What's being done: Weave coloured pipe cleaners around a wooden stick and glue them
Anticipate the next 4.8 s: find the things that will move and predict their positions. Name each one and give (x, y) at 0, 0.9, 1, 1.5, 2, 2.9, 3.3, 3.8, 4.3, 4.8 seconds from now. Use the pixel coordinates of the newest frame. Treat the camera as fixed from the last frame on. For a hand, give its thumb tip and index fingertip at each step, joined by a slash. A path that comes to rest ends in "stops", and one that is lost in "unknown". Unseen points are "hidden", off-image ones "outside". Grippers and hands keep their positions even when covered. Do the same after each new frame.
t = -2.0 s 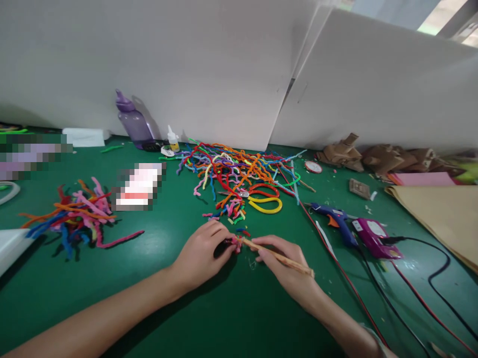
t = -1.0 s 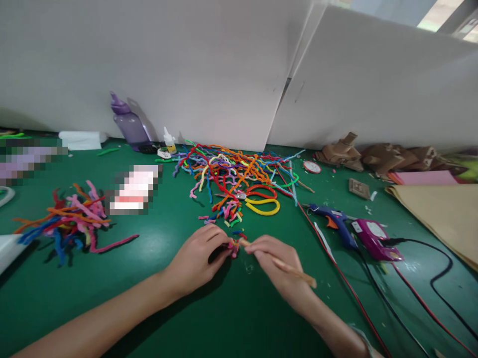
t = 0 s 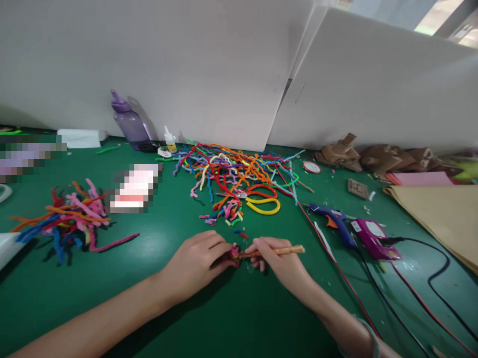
wooden stick: (273, 252) (275, 274) (286, 265) (268, 266) (259, 268) (252, 277) (255, 274) (250, 276) (255, 264) (256, 269)
small multicoloured pipe cleaner ball: (235, 256) (235, 255) (236, 255) (239, 256) (241, 263) (230, 258) (228, 253) (227, 251) (231, 252) (235, 249)
left hand: (233, 261)/(237, 251) (232, 262)/(236, 254) (231, 262)/(240, 253) (235, 265)/(236, 251) (234, 258)/(250, 253) (231, 253)/(234, 264) (228, 252)/(231, 256) (225, 248)/(228, 254) (226, 255)/(231, 246) (230, 255)/(237, 250)
right hand: (253, 239)/(245, 255) (251, 256)/(241, 268) (261, 248)/(251, 262) (248, 263)/(244, 256) (243, 268)/(241, 254) (241, 257)/(236, 266) (237, 259)/(231, 259) (235, 254)/(231, 260) (241, 259)/(234, 247) (240, 257)/(238, 257)

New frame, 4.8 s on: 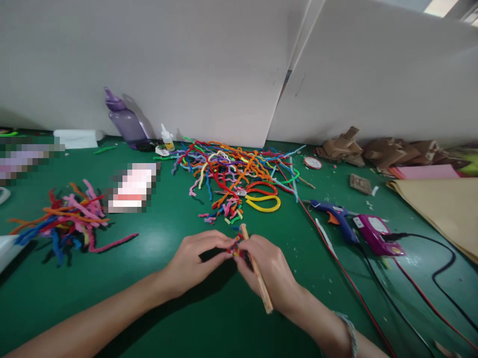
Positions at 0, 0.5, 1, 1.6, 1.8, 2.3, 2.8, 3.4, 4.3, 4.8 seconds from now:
wooden stick: (255, 268) (265, 255) (265, 261) (262, 259) (266, 255) (256, 266) (253, 275) (264, 270) (263, 263) (264, 264)
small multicoloured pipe cleaner ball: (235, 249) (235, 246) (232, 245) (232, 246) (235, 242) (236, 242) (236, 248) (232, 262) (233, 254) (233, 252)
left hand: (230, 254)/(236, 250) (227, 244)/(237, 240) (235, 256)/(239, 237) (233, 258)/(237, 234) (231, 254)/(232, 242) (228, 251)/(234, 246) (223, 251)/(233, 247) (231, 258)/(232, 252) (229, 257)/(231, 246) (234, 265)/(238, 245)
right hand: (240, 256)/(237, 256) (237, 258)/(238, 245) (237, 252)/(236, 254) (241, 248)/(236, 250) (241, 244)/(240, 247) (243, 251)/(240, 256) (239, 255)/(237, 265) (237, 267)/(234, 262) (235, 263)/(237, 250) (242, 252)/(237, 253)

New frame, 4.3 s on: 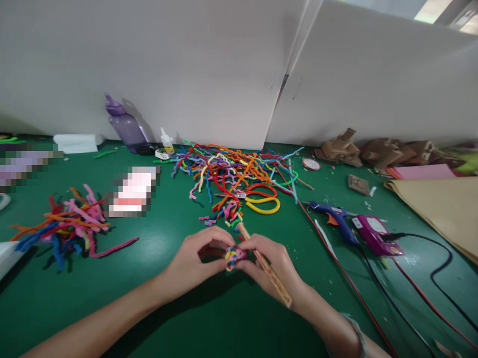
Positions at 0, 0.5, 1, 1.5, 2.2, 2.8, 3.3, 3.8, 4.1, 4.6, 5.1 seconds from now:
wooden stick: (264, 265) (265, 266) (265, 257) (260, 260) (261, 263) (257, 272) (263, 255) (258, 273) (261, 270) (262, 274) (271, 259)
small multicoloured pipe cleaner ball: (234, 257) (234, 254) (235, 245) (235, 244) (235, 247) (235, 258) (235, 251) (234, 256) (235, 254) (236, 258) (238, 251)
left hand: (230, 260)/(232, 248) (236, 268)/(239, 248) (231, 252)/(236, 235) (235, 253)/(238, 239) (230, 257)/(241, 245) (224, 261)/(238, 254) (231, 244)/(233, 246) (236, 253)/(236, 252) (237, 254)/(235, 248) (234, 255)/(237, 256) (238, 253)/(243, 238)
right hand: (236, 266)/(238, 253) (243, 255)/(239, 255) (241, 256)/(239, 245) (241, 251)/(241, 256) (240, 252)/(237, 253) (240, 259)/(238, 262) (237, 260)/(237, 245) (234, 269)/(236, 263) (234, 269)/(235, 253) (232, 272)/(238, 257) (238, 257)/(241, 249)

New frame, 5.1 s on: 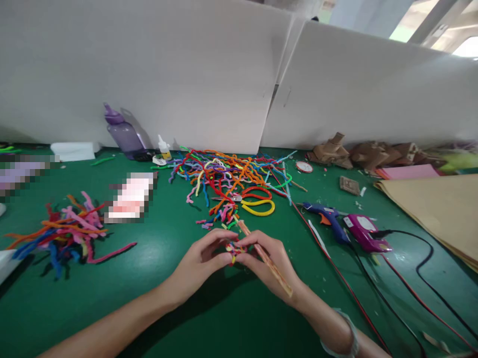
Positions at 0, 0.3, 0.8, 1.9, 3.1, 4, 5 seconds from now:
wooden stick: (265, 258) (267, 258) (263, 253) (254, 262) (259, 272) (265, 259) (264, 256)
small multicoloured pipe cleaner ball: (234, 252) (234, 251) (231, 242) (230, 244) (235, 255) (233, 253) (233, 246)
left hand: (234, 253)/(239, 239) (239, 266)/(241, 234) (229, 250)/(232, 232) (227, 247)/(227, 233) (230, 260)/(236, 257) (233, 260)/(237, 252) (223, 255)/(233, 251)
right hand: (234, 257)/(237, 249) (239, 250)/(239, 249) (239, 247)/(238, 243) (235, 254)/(237, 255) (241, 263)/(244, 272) (239, 257)/(241, 276) (239, 253)/(238, 260)

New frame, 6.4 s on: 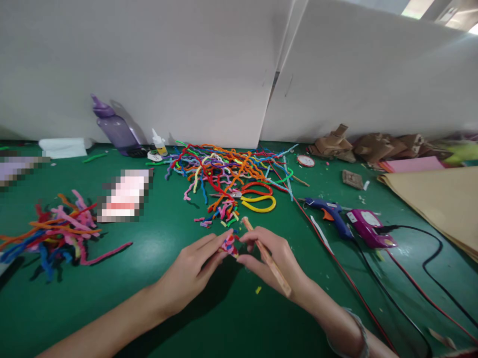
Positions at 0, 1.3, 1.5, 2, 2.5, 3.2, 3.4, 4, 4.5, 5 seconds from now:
wooden stick: (267, 257) (259, 260) (266, 257) (265, 262) (256, 263) (266, 243) (260, 256) (260, 259) (263, 253) (261, 255)
small multicoloured pipe cleaner ball: (230, 245) (236, 254) (233, 248) (232, 253) (231, 251) (230, 242) (229, 249) (232, 247) (233, 250) (231, 252)
left hand: (224, 253)/(236, 235) (219, 259)/(237, 247) (215, 249)/(232, 241) (228, 244)/(235, 234) (234, 256)/(235, 245) (229, 248)/(230, 239) (229, 254)/(233, 250) (231, 250)/(235, 246) (231, 254)/(237, 249) (230, 261)/(238, 250)
right hand: (238, 261)/(240, 246) (230, 270)/(231, 254) (234, 260)/(237, 246) (241, 255)/(243, 265) (237, 262)/(231, 253) (242, 240)/(237, 236) (233, 247)/(230, 258) (238, 248)/(239, 265) (238, 248)/(240, 260) (238, 251)/(239, 265)

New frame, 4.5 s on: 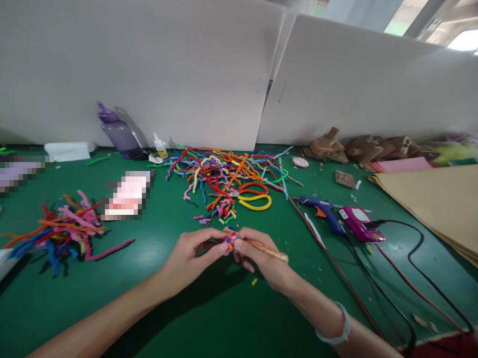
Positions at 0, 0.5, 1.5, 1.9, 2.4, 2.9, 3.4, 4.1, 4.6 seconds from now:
left hand: (227, 246)/(233, 242) (227, 252)/(235, 242) (225, 245)/(218, 246) (227, 252)/(223, 254) (222, 253)/(225, 261) (223, 254)/(224, 266) (225, 252)/(231, 250) (225, 253)/(230, 238) (229, 253)/(231, 230)
right hand: (234, 240)/(236, 251) (234, 243)/(236, 256) (230, 248)/(232, 229) (232, 246)/(227, 240) (226, 259)/(230, 248) (227, 253)/(232, 252) (232, 253)/(228, 241) (232, 255)/(231, 240) (235, 245)/(234, 236)

